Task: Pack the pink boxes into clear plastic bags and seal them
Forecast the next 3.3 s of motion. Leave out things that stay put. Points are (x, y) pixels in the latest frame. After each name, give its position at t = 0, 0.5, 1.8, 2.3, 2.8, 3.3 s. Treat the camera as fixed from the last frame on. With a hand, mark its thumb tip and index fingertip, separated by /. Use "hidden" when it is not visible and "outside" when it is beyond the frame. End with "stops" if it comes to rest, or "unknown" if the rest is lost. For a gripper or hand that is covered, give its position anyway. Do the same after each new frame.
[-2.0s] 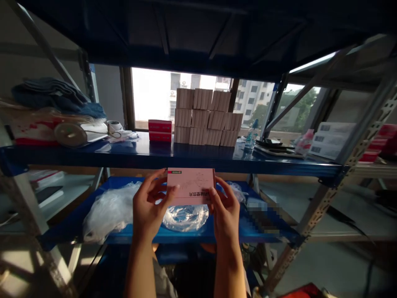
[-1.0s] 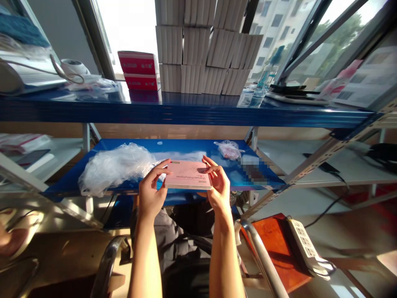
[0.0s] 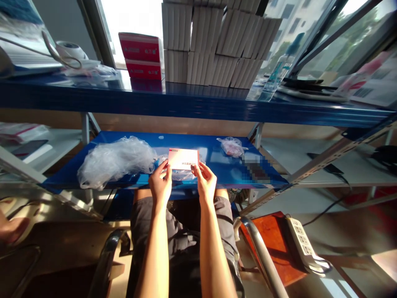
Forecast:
flat pale pink box: (183, 159) (182, 165) (182, 175) (184, 189) (186, 191) (187, 191)
clear plastic bag: (181, 171) (182, 164) (182, 172) (183, 187) (186, 189) (187, 188)
left hand: (171, 165)/(168, 160) (173, 171)/(174, 169) (175, 171)/(175, 165) (186, 178)/(187, 190) (183, 172)/(183, 183) (187, 184)/(192, 181)
right hand: (195, 165)/(197, 162) (194, 174)/(196, 168) (201, 171)/(201, 168) (188, 180)/(184, 172) (189, 175)/(189, 176) (186, 185)/(182, 172)

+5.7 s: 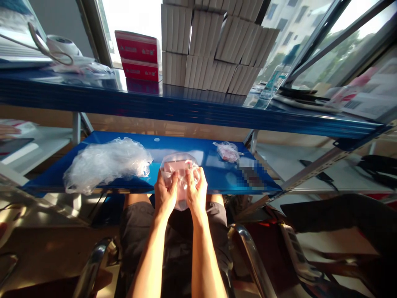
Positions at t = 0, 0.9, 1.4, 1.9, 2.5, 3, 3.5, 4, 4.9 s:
flat pale pink box: (181, 184) (192, 184) (199, 169) (232, 154) hidden hidden hidden hidden hidden
clear plastic bag: (181, 178) (194, 182) (200, 166) (233, 153) (229, 149) stops
clear plastic bag: hidden hidden hidden hidden hidden hidden (141, 161) (151, 146) (170, 152)
left hand: (176, 171)/(173, 170) (191, 175)/(188, 177) unknown
right hand: (187, 170)/(186, 168) (201, 173)/(197, 168) (206, 174)/(210, 166) (238, 150)/(239, 148) (212, 144)/(209, 141) (153, 163)/(151, 158) (148, 160)/(151, 161) (163, 156)/(162, 147) (175, 151)/(178, 137)

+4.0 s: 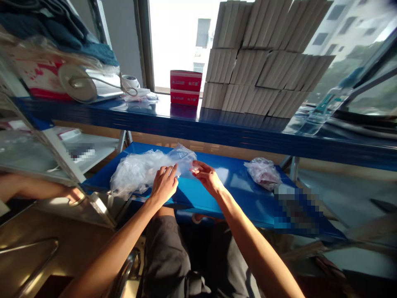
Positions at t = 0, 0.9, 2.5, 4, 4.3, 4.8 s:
clear plastic bag: (183, 161) (200, 168) (206, 186) (201, 190) (205, 187) (205, 192)
left hand: (175, 176)/(179, 166) (192, 177)/(192, 165) (195, 187)/(195, 190) (192, 190)/(193, 182) (198, 181)/(202, 179) (209, 104)/(221, 104)
right hand: (195, 173)/(194, 163) (208, 169)/(210, 154) (209, 184)/(204, 186) (211, 195)/(205, 181) (209, 181)/(206, 180) (202, 173)/(199, 177)

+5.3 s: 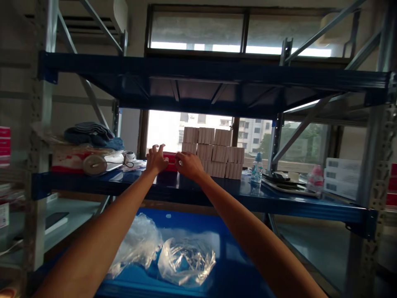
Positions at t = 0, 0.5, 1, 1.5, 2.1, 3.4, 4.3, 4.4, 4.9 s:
magenta and white box: (170, 157) (170, 157) (170, 160) (171, 141) (190, 218) (190, 253) (193, 247) (192, 247) (192, 233)
left hand: (165, 159)/(166, 147) (163, 165)/(166, 151) (164, 163)/(167, 153) (158, 151)/(147, 134) (173, 229)/(167, 204) (178, 264)/(173, 248) (180, 246)/(175, 239) (180, 249)/(174, 236) (182, 250)/(172, 231)
right hand: (178, 159)/(175, 160) (177, 165)/(172, 150) (174, 164)/(169, 152) (177, 153)/(179, 139) (207, 234)/(207, 208) (206, 278)/(213, 249) unknown

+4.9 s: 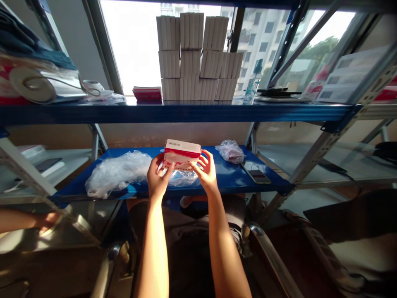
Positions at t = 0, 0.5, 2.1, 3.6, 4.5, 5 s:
clear plastic bag: (182, 177) (182, 177) (179, 161) (185, 169) (186, 173) (185, 174)
magenta and white box: (182, 154) (182, 171) (179, 166) (186, 175) stops
left hand: (173, 164)/(163, 154) (170, 173)/(170, 169) (171, 142)/(172, 146) (190, 159)/(189, 153) (187, 155)/(184, 152) (182, 158)/(185, 159)
right hand: (190, 164)/(198, 150) (191, 167)/(194, 168) unknown

